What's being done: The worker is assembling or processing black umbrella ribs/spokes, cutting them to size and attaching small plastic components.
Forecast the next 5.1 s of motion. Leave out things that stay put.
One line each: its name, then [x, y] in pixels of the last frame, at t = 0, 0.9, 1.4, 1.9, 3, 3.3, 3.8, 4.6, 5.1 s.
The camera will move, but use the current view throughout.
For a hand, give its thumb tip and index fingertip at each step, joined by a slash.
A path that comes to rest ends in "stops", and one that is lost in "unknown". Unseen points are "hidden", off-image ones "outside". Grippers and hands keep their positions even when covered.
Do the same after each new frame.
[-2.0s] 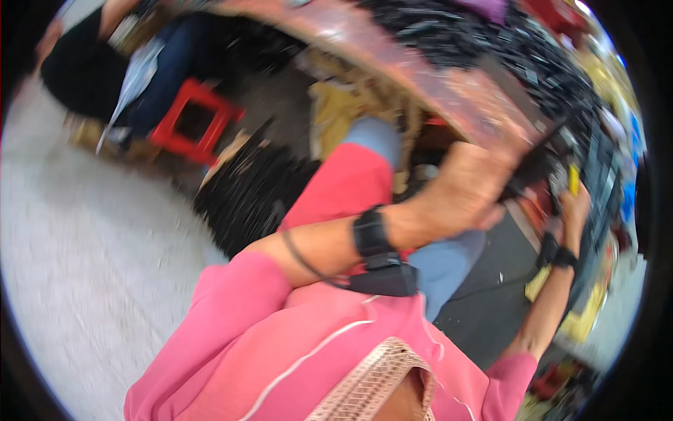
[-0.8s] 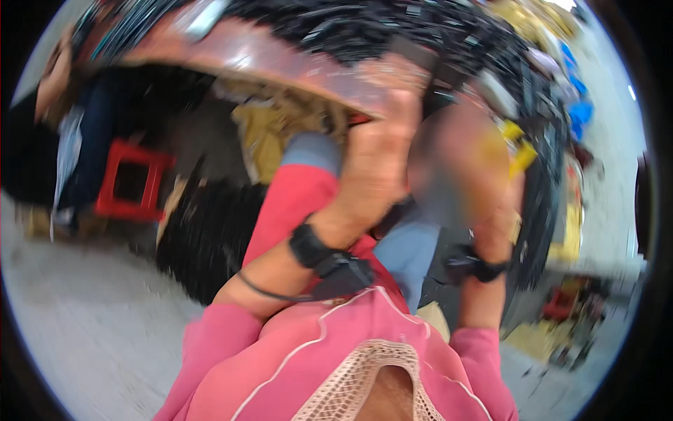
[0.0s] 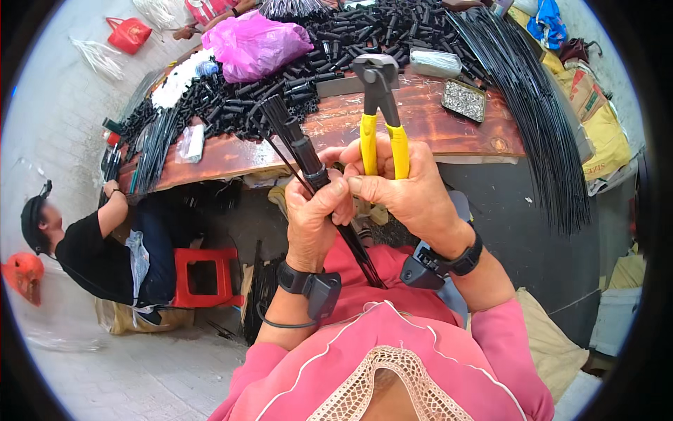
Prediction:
bundle of black umbrella ribs: [328, 195] [327, 193] [330, 190] [332, 193] [309, 202] [311, 198] [313, 197] [313, 197] [304, 194]
yellow-handled cutting pliers: [381, 114] [393, 126] [414, 126] [414, 133] [374, 177] [367, 170] [368, 176] [369, 171] [407, 116]
left hand: [340, 183]/[340, 150] [275, 158]/[333, 139] [285, 158]/[344, 140] unknown
right hand: [354, 173]/[348, 157] [340, 165]/[338, 150] [350, 157]/[350, 141] [352, 162]/[348, 146] [400, 180]/[401, 169] [409, 172]/[393, 149] [410, 173]/[399, 147] [413, 165]/[417, 157] [405, 134]/[427, 122]

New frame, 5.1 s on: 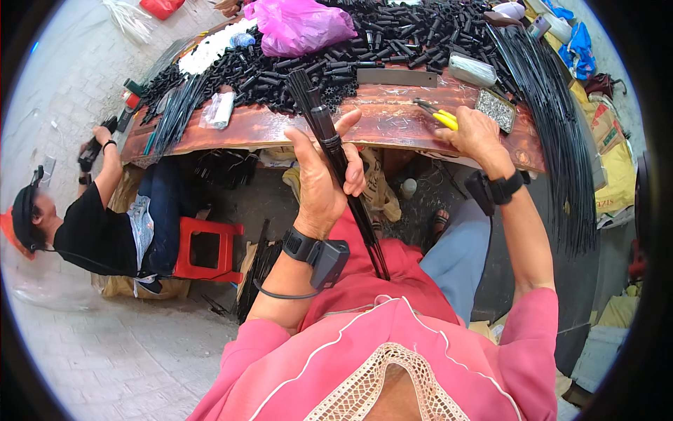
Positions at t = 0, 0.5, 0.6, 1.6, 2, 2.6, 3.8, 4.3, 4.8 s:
bundle of black umbrella ribs: [342, 174] [230, 125] [230, 129] [392, 183] [386, 159] [394, 159] [410, 173] [402, 176] [398, 176]
yellow-handled cutting pliers: [442, 117] [458, 125] stops
left hand: [290, 127]/[362, 115] [185, 49]/[211, 39] [152, 72]/[185, 43] [405, 120]/[389, 89] [401, 118]/[396, 100] [398, 115]/[368, 81] [373, 68]/[387, 77] [357, 71]/[371, 80] [351, 73]/[357, 80]
right hand: [437, 134]/[459, 126] [386, 282]/[376, 268] [394, 282]/[384, 271] [374, 229]/[385, 225] [387, 93]/[389, 94] [382, 88]/[387, 89] [388, 86]/[385, 88] [380, 87]/[387, 100] [370, 91]/[380, 93]

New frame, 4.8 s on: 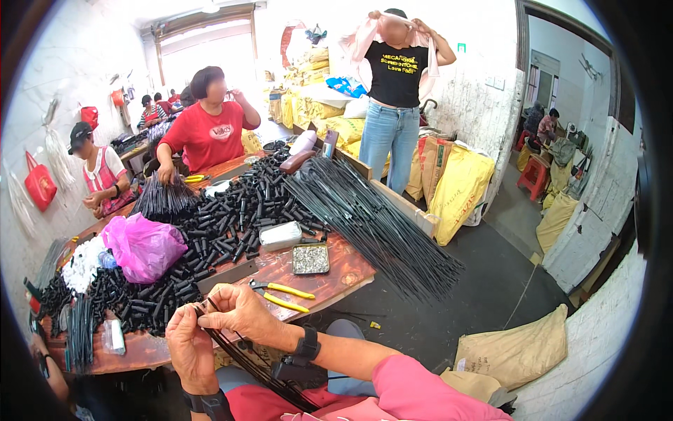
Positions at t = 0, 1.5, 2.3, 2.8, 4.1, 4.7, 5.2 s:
bundle of black umbrella ribs: [250, 363] [234, 361] [235, 360] [254, 361] [301, 376] [283, 374] [279, 374]
left hand: [185, 308]/[192, 311] [192, 309]/[205, 300] [209, 313]/[212, 299] [222, 326]/[206, 302] [274, 385]/[270, 381] [290, 394]/[286, 389] [292, 396]/[287, 391]
right hand: [202, 317]/[209, 314] [204, 299]/[202, 298] [204, 307]/[199, 290] [222, 296]/[210, 297] [339, 330]/[339, 324] [252, 330]/[246, 327] [251, 329]/[246, 327]

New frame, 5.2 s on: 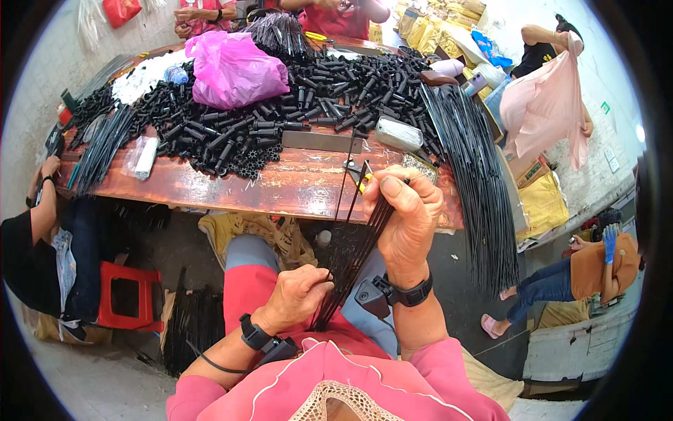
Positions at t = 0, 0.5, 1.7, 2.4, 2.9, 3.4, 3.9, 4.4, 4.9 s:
bundle of black umbrella ribs: [352, 253] [347, 256] [345, 275] [352, 275] [338, 264] [337, 263] [335, 261] [332, 253] [320, 265]
left hand: [328, 286]/[328, 278] [324, 287]/[323, 280] [304, 268]/[302, 257] [315, 281]/[317, 277] [318, 288]/[315, 282] [315, 289]/[315, 281] [314, 289]/[314, 282] [313, 287]/[317, 277] [311, 177]/[325, 181]
right hand: [385, 181]/[380, 176] [380, 188]/[373, 182] [407, 221]/[378, 194] [413, 220]/[389, 202] [382, 198]/[364, 188] [378, 195]/[359, 186] [376, 191]/[356, 183] [357, 181]/[350, 162] [325, 204]/[329, 183]

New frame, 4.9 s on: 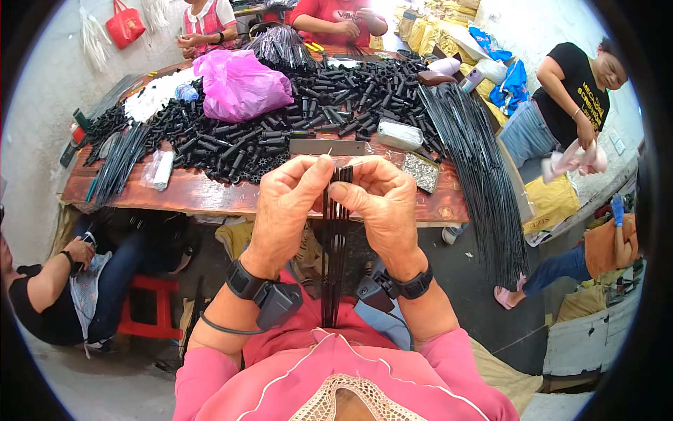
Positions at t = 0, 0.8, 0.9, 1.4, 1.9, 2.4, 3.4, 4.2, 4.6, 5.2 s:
bundle of black umbrella ribs: [335, 247] [327, 240] [328, 240] [324, 242] [322, 235] [330, 224] [326, 242] stops
small black plastic notch cap: hidden hidden hidden hidden hidden hidden [289, 129] [324, 146] [323, 155] [317, 156]
left hand: [322, 162]/[336, 167] [305, 153]/[318, 158] [304, 151]/[320, 156] [306, 165]/[317, 161] [304, 159]/[320, 150] [252, 193]/[252, 183] [277, 127]/[292, 114] [313, 143]/[320, 135] [311, 145]/[321, 143] [316, 165]/[320, 145]
right hand: [337, 186]/[339, 167] [322, 182]/[335, 180] [312, 188]/[329, 179] [315, 182]/[318, 196] [320, 167]/[314, 166] [340, 153]/[333, 154] [318, 188]/[314, 193] [314, 183]/[323, 190] [311, 186]/[322, 193] [322, 177]/[321, 181]

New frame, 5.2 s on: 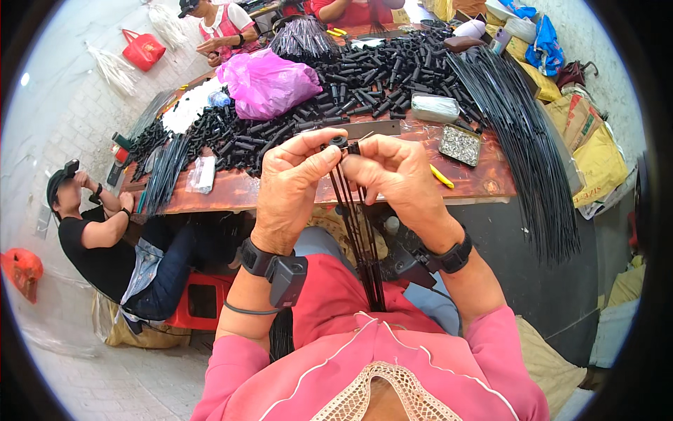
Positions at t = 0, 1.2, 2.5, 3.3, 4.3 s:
bundle of black umbrella ribs: [360, 229] [361, 258] [366, 235] [360, 236] [361, 238]
small black plastic notch cap: [339, 142] [331, 193] [362, 146] [348, 148] [344, 153]
left hand: [337, 152]/[341, 130] [309, 213]/[345, 180] [350, 160]/[356, 157] [354, 163]/[367, 156] [331, 161]/[365, 176]
right hand: [344, 163]/[346, 166] [346, 209]/[365, 220] [363, 173]/[358, 170] [358, 190]/[342, 206] [358, 176]/[379, 156]

